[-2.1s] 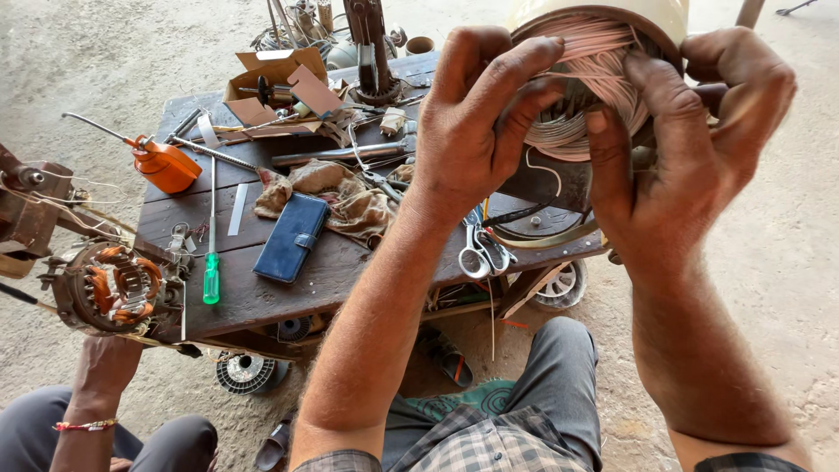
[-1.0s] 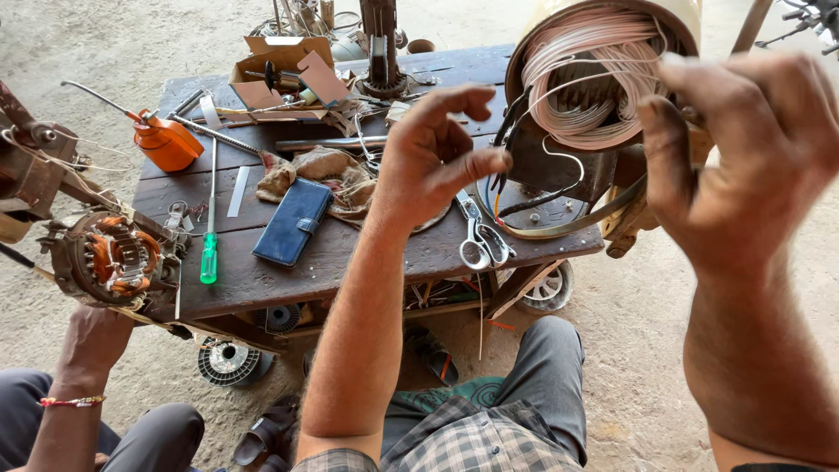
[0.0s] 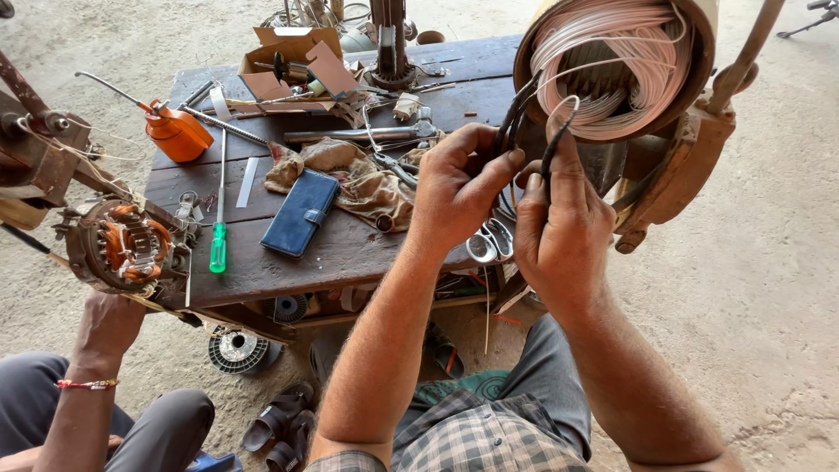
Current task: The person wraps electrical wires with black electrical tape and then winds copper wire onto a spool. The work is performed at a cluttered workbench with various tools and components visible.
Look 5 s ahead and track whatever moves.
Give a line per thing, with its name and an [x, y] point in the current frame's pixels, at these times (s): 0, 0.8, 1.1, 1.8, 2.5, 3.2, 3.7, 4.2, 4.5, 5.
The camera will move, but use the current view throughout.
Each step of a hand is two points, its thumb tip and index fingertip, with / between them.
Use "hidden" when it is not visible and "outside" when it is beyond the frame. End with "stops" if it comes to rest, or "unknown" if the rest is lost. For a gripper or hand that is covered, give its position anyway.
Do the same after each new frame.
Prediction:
bunch of black-taped lead wires: [511, 131] [515, 118] [516, 109] [513, 97] [519, 112] [515, 133] [504, 105] [513, 103] [516, 116] [527, 86]
left hand: [512, 153]/[512, 148] [544, 117]/[519, 115] [549, 90]/[535, 86] [547, 72]/[539, 77] [550, 95]/[536, 90] [552, 152]/[524, 111] [531, 97]/[511, 103] [548, 80]/[521, 93] [530, 125]/[529, 90] [550, 82]/[542, 68]
right hand: [540, 179]/[563, 120] [524, 178]/[529, 130] [559, 156]/[580, 139] [584, 130]/[604, 103] [593, 148]/[619, 120] [585, 116]/[598, 117] [584, 130]/[610, 137] [598, 124]/[607, 123] [599, 124]/[608, 131] [580, 123]/[605, 126]

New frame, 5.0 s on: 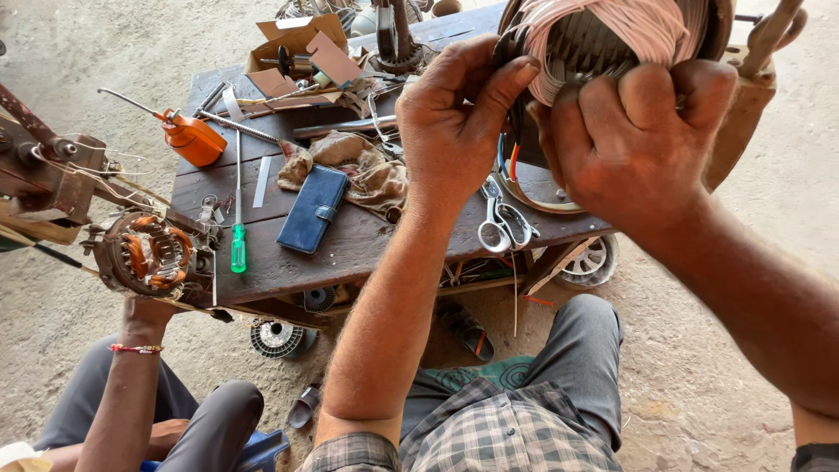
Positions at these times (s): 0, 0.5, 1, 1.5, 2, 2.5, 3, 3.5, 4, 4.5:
bunch of black-taped lead wires: [509, 72] [500, 62] [495, 49] [500, 54] [538, 96] [572, 82] [583, 72] [585, 78] [590, 60] [602, 41]
left hand: [524, 70]/[517, 55] [514, 73]/[506, 52] [514, 50]/[502, 26] [521, 70]/[499, 33] [554, 133]/[525, 83] [587, 118]/[563, 95] [591, 111]/[557, 55] [588, 111]/[561, 54] [585, 106]/[565, 46] [574, 116]/[592, 53]
right hand: [563, 114]/[593, 115] [508, 187]/[580, 93] [532, 161]/[579, 95] [567, 141]/[584, 108] [623, 160]/[626, 118] [633, 146]/[638, 98] [611, 161]/[648, 107] [684, 54]/[681, 11] [650, 50]/[646, 1] [647, 29]/outside

